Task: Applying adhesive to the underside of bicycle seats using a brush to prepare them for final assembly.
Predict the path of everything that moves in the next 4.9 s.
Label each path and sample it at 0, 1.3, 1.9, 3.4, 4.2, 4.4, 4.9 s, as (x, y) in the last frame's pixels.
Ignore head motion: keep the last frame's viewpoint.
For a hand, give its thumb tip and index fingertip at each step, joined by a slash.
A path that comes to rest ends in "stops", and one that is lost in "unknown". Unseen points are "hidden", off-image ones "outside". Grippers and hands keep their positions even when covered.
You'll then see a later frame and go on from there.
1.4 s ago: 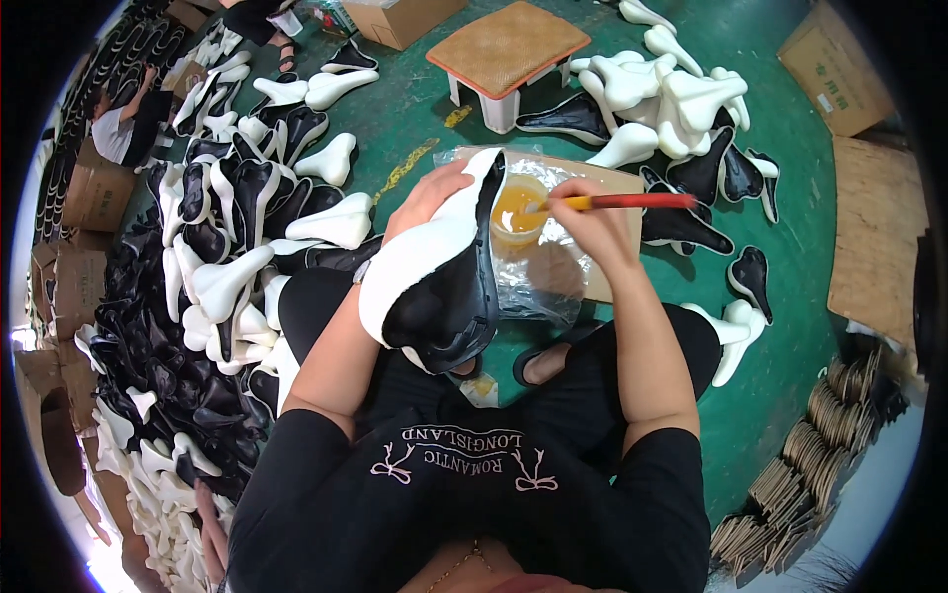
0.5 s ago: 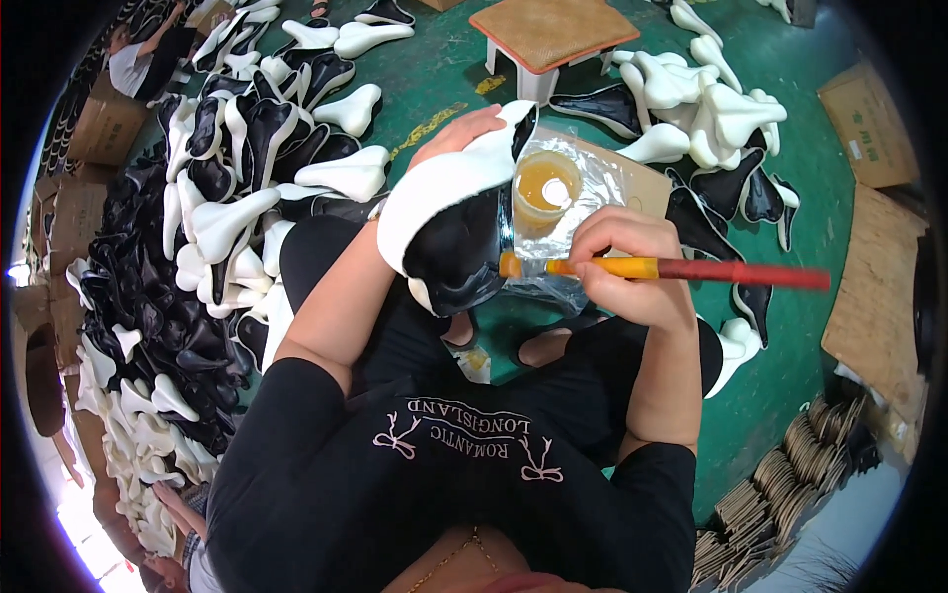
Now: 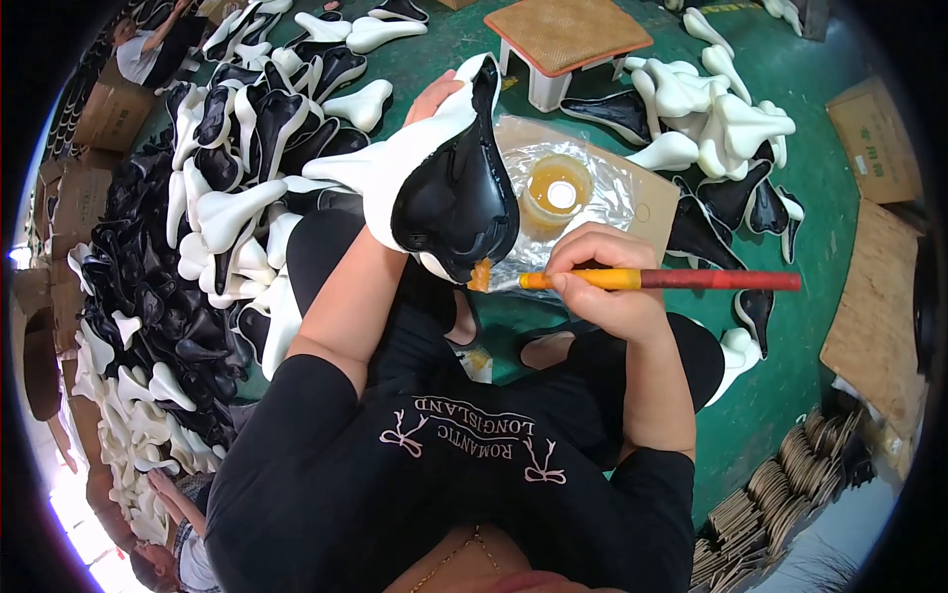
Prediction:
red and yellow glue brush: (646, 279) (700, 229) (630, 245) (764, 225) (764, 238) (718, 215) (635, 212)
white foam bicycle seat with black base: (444, 178) (447, 136) (519, 154) hidden hidden hidden hidden
white foam bicycle seat with black base: hidden hidden hidden hidden (240, 190) (208, 179) (359, 169)
left hand: (474, 127)/(462, 85) (390, 147)/(397, 103) (453, 157)/(471, 116) (360, 269)/(343, 264) (218, 264)/(227, 250) (219, 248)/(228, 223) (301, 198)/(385, 206)
right hand: (559, 278)/(561, 273) (639, 195)/(643, 186) (571, 214)/(573, 197) (754, 201)/(753, 196) (747, 202)/(743, 193) (677, 187)/(679, 180) (587, 201)/(593, 195)

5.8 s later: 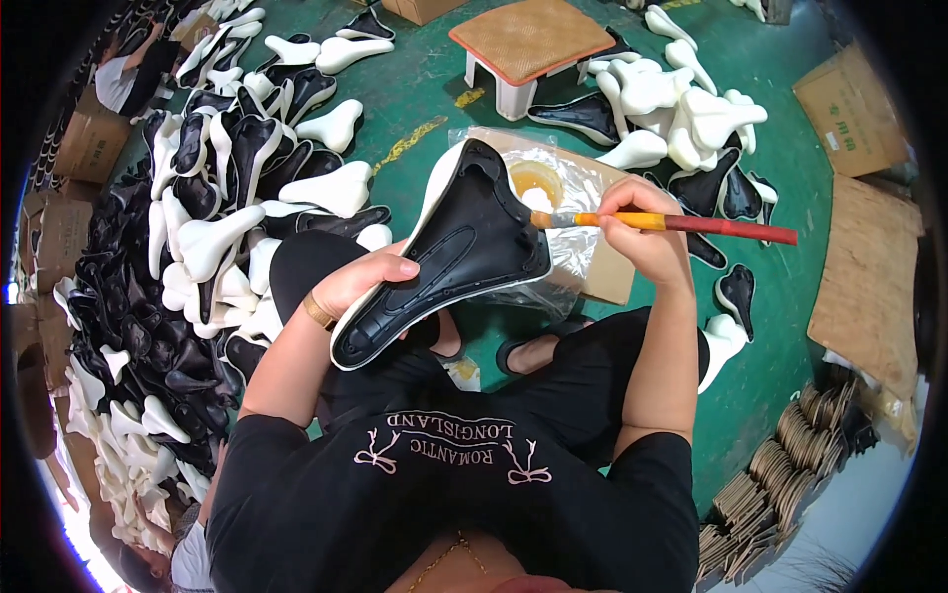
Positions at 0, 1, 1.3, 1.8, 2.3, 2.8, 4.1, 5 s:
red and yellow glue brush: (667, 222) (658, 215) (618, 197) (651, 208) (609, 250) (612, 260) (667, 195) (620, 194)
white foam bicycle seat with black base: (452, 252) (451, 219) (466, 194) (470, 189) (488, 158) (482, 140) (421, 253) (439, 223)
left hand: (414, 267)/(443, 243) (427, 283)/(431, 206) (453, 266)/(443, 186) (453, 264)/(446, 184) (474, 173)/(482, 146) (461, 139)/(476, 126) (485, 305)/(495, 177) (459, 166)/(477, 150)
right hand: (601, 223)/(605, 216) (596, 210)/(595, 207) (561, 197)/(565, 194) (589, 191)/(591, 190) (541, 237)/(544, 232) (543, 247)/(546, 242) (605, 183)/(605, 184) (565, 194)/(568, 187)

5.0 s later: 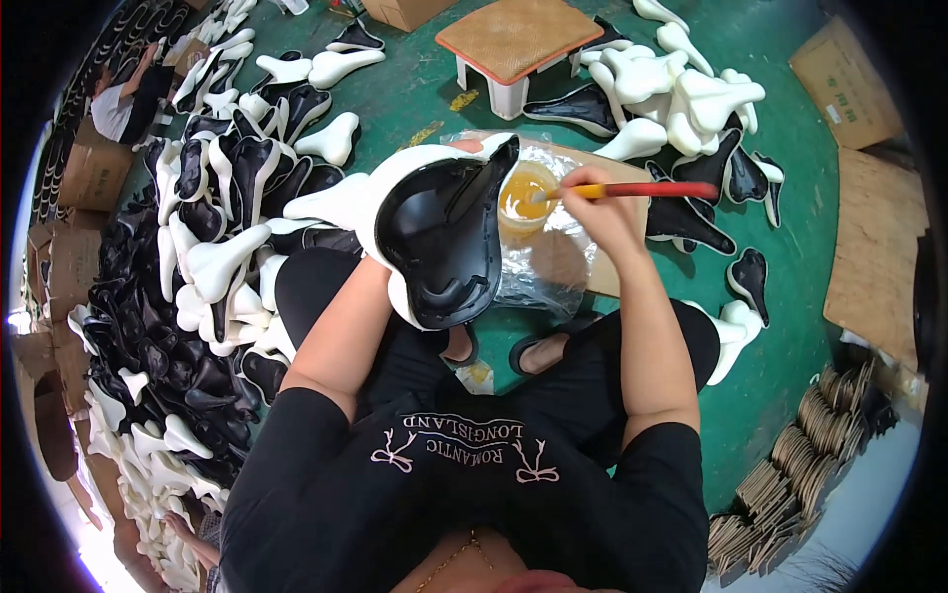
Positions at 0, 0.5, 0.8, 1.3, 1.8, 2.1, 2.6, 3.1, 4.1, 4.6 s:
red and yellow glue brush: (622, 190) (653, 213) (644, 256) (620, 245) (720, 218) (629, 241) (727, 247) (705, 252) (808, 250) (747, 145)
white foam bicycle seat with black base: (441, 230) (450, 238) (449, 211) (419, 193) (434, 134) (494, 162) (479, 164) (475, 153) hidden hidden
left hand: (457, 171)/(475, 154) (494, 194)/(503, 156) (479, 170)/(473, 128) (432, 138)/(411, 99) (391, 175)/(379, 133) (425, 180)/(432, 137) (410, 187)/(414, 145) (408, 185)/(408, 141) (290, 245)/(288, 235) (341, 374)/(312, 367)
right hand: (566, 193)/(569, 186) (586, 215)/(591, 208) (568, 268)/(571, 260) (558, 255)/(561, 245) (698, 193)/(698, 185) (560, 217)/(566, 203) (675, 207)/(684, 197) (665, 233)/(666, 224) (798, 222)/(795, 206) (743, 137)/(733, 118)

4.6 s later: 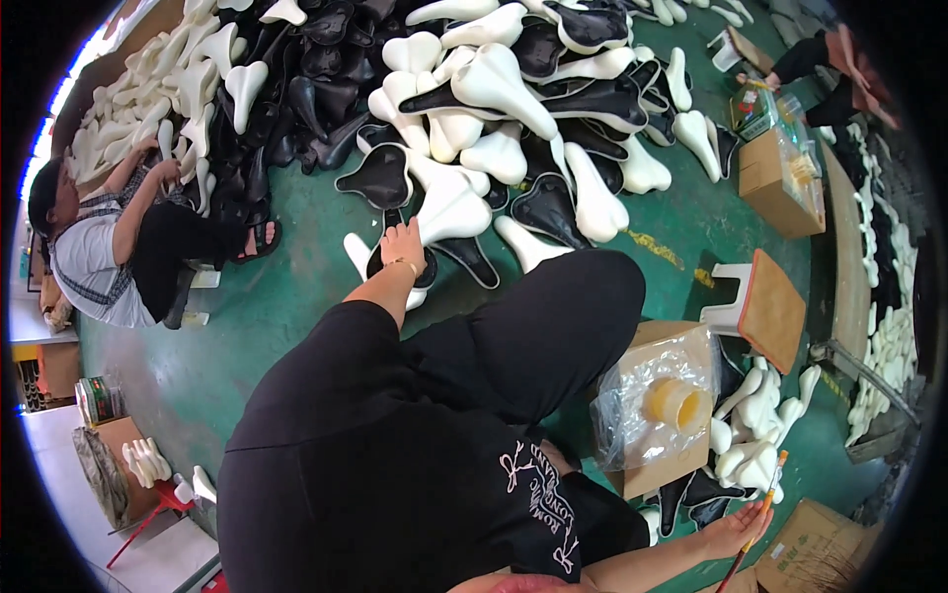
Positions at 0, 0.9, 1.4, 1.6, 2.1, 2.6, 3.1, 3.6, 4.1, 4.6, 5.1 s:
red and yellow glue brush: (758, 522) (720, 493) (713, 474) (720, 495) (717, 499) (718, 502) (711, 473) (722, 499) (704, 500) (686, 508) (713, 479)
white foam bicycle seat with black base: (403, 267) (669, 189) (654, 402) (661, 401) (674, 399) (686, 398) (696, 380) (701, 383) (714, 391) (727, 395) (728, 334)
left hand: (418, 261)/(409, 225) (644, 171)/(677, 237) (669, 385)/(643, 400) (672, 385)/(652, 395) (688, 397)/(675, 387) (661, 422)/(690, 373) (671, 411)/(699, 354) (662, 416)/(706, 355) (712, 397)/(724, 356) (734, 396)/(740, 363) (707, 379)/(718, 360)
right hand: (762, 518)/(770, 506) (717, 461)/(722, 457) (704, 441)/(709, 437) (719, 459)/(724, 454) (706, 468)/(711, 466) (705, 471)/(708, 469) (702, 443)/(705, 441) (717, 461)/(720, 459) (694, 463)/(700, 461) (688, 470)/(694, 468) (706, 446)/(708, 443)

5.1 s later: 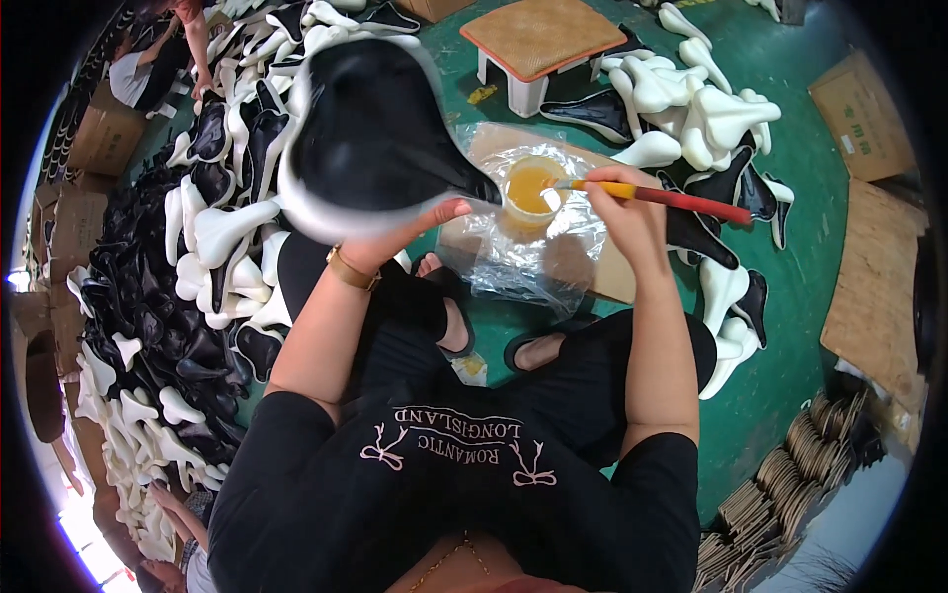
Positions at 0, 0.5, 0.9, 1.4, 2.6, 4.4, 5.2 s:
red and yellow glue brush: (649, 194) (654, 205) (651, 213) (664, 192) (657, 212) (687, 220) (642, 213)
white foam bicycle seat with black base: (378, 148) (386, 165) (393, 175) (437, 263) (448, 232) (405, 130) (485, 172)
left hand: (411, 192)/(433, 155) (449, 202)/(452, 217) (456, 211)/(458, 199) (478, 227)/(491, 190) (492, 205)/(502, 166) (402, 152)/(387, 114) (432, 177)/(446, 136)
right hand: (589, 187)/(591, 182) (593, 189)/(596, 182) (583, 198)/(586, 191) (600, 180)/(598, 181) (586, 210)/(585, 205) (625, 196)/(629, 191) (576, 193)/(578, 183)

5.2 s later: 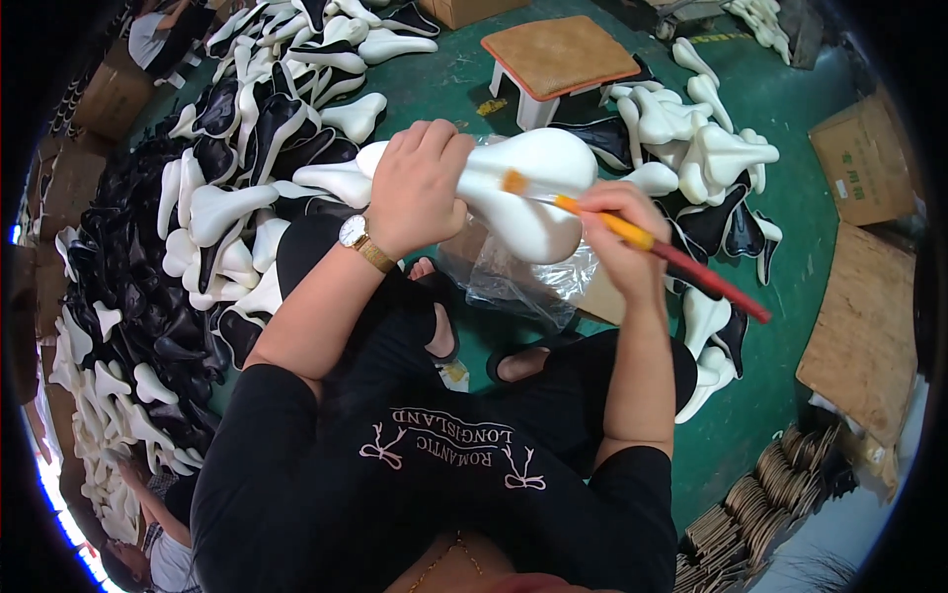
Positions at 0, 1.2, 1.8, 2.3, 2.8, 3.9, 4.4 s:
red and yellow glue brush: (646, 242) (718, 267) (786, 358) (726, 245) (731, 144) (730, 181) (705, 230)
white foam bicycle seat with black base: (501, 185) (499, 174) (781, 216) (718, 153) hidden hidden hidden
white foam bicycle seat with black base: (227, 208) (227, 208) (227, 208) (227, 208) (227, 208) (225, 228) (175, 215)
left hand: (449, 183)/(469, 146) (429, 185)/(439, 143) (655, 232)/(681, 200) (366, 78)/(441, 93) (271, 165)/(284, 161) (245, 251)/(245, 255) (184, 262)/(246, 198)
right hand: (586, 216)/(589, 207) (678, 224)/(679, 219) (798, 323)/(800, 319) (710, 215)/(710, 206) (722, 109)/(709, 99) (730, 154)/(720, 149) (694, 208)/(693, 197)

